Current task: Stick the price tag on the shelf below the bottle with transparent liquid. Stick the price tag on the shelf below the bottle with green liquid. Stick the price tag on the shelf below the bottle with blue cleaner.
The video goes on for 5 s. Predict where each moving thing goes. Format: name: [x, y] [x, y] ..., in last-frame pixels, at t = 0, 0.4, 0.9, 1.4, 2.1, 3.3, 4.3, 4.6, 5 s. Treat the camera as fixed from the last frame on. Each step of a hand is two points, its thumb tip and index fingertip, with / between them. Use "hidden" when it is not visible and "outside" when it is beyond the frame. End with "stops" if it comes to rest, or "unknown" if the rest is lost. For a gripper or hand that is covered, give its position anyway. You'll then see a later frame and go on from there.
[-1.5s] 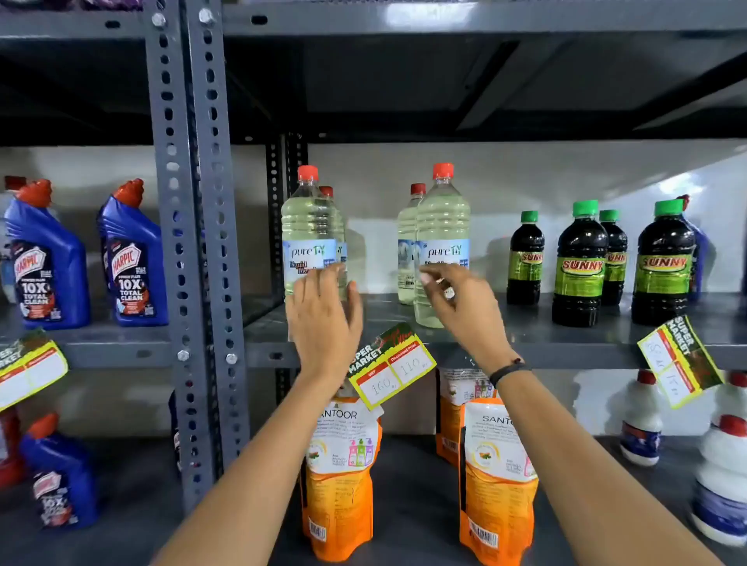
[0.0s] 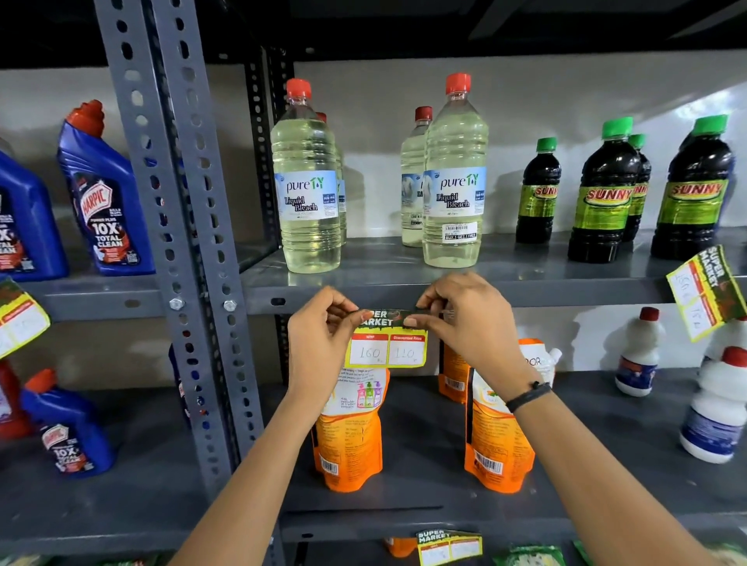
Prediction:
yellow price tag marked 110: [386, 338] [387, 333] [391, 312] [397, 314] [387, 316] [387, 316] [387, 316] [387, 316] hidden
yellow price tag marked 150/75: [707, 293] [707, 293] [707, 293] [707, 293] [710, 298] [721, 330] [729, 307] [734, 307] [745, 308]
left hand: [366, 310]/[357, 312] [365, 304]/[354, 307] [369, 285]/[353, 277] [393, 282]/[385, 269] [730, 242]/[691, 238] [691, 303]/[684, 307] [723, 269]/[705, 261] [722, 268]/[703, 255] outside
right hand: [404, 319]/[422, 308] [405, 312]/[426, 311] [407, 282]/[426, 283] [450, 272]/[458, 268] outside/[743, 310] [736, 309]/outside [745, 279]/outside outside outside

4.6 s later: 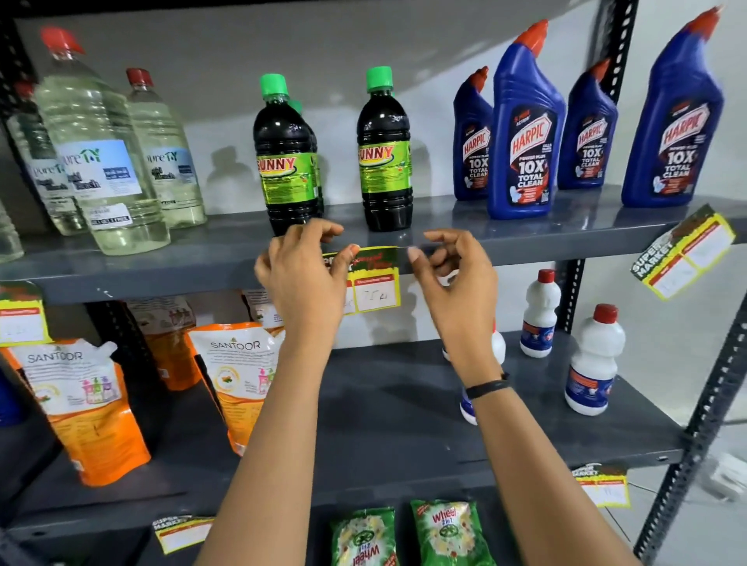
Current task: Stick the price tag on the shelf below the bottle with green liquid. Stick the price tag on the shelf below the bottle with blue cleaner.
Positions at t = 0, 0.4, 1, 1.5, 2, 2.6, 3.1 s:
yellow price tag marked 120/90: [683, 251] [683, 251] [676, 260] [675, 266] [651, 276] [657, 253] [653, 253]
left hand: [351, 241]/[336, 227] [584, 246]/[579, 251] [646, 257]/[652, 267] [644, 242]/[642, 248] [623, 253]/[617, 265] [633, 233]/[615, 225] [650, 222]/[628, 210]
right hand: [413, 246]/[426, 236] [687, 220]/[680, 214] [687, 204]/[680, 194] [696, 229]/[701, 233] [674, 242]/[679, 246] [686, 221]/[693, 221] [682, 222]/[694, 206]

